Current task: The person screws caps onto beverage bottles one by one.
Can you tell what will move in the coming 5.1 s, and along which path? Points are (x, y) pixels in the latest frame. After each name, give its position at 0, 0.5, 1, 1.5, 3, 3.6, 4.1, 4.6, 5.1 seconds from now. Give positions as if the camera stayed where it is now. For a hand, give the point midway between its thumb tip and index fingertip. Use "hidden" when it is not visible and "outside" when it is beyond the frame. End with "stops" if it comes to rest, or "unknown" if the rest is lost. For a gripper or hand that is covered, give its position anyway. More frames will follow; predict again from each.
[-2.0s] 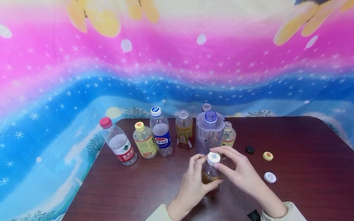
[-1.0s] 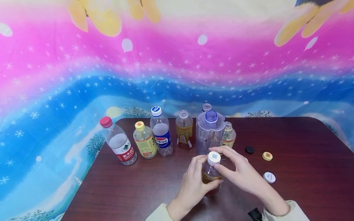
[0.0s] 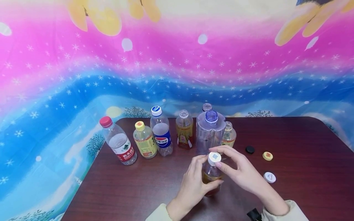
tea bottle with gold and red label: (212, 175) (211, 175) (212, 175) (211, 174) (187, 172) (156, 161) (149, 158) stops
white cap with QR code: (215, 158) (215, 158) (215, 157) (214, 156) (184, 152) (150, 142) (144, 140) stops
left hand: (218, 170) (216, 168) (216, 168) (215, 167) (187, 165) (154, 154) (146, 152) (145, 150) (144, 150)
right hand: (214, 157) (214, 158) (214, 157) (213, 157) (239, 152) (257, 154) (248, 162) (246, 162) (246, 164)

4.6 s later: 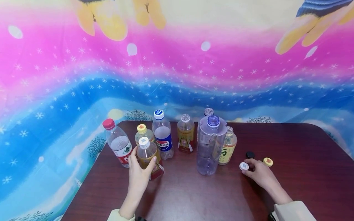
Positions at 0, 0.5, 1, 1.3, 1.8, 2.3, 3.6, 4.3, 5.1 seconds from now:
tea bottle with gold and red label: (186, 133) (186, 133) (186, 133) (186, 133) (188, 129) (187, 129) (185, 148) (195, 172) (211, 178)
white cap with QR code: (244, 166) (244, 168) (245, 169) (248, 168) (248, 168) (248, 169) (247, 156) (235, 153) (217, 160)
left hand: (147, 153) (145, 153) (150, 156) (180, 145) (188, 126) (187, 127) (185, 144) (197, 165) (217, 173)
right hand: (247, 166) (246, 169) (247, 169) (250, 169) (251, 170) (250, 170) (248, 156) (236, 153) (217, 159)

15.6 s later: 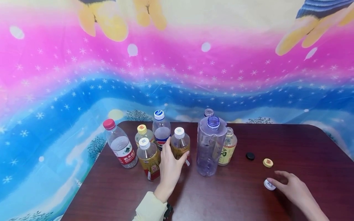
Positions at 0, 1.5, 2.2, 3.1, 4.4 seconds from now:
large clear purple bottle: (210, 146) (210, 146) (212, 146) (213, 154) (214, 168)
wide white cap with logo: (269, 184) (271, 183) (272, 173) (264, 153) (222, 143)
left hand: (181, 145) (186, 145) (208, 144) (209, 151) (213, 167)
right hand: (274, 176) (272, 184) (274, 173) (263, 151) (216, 143)

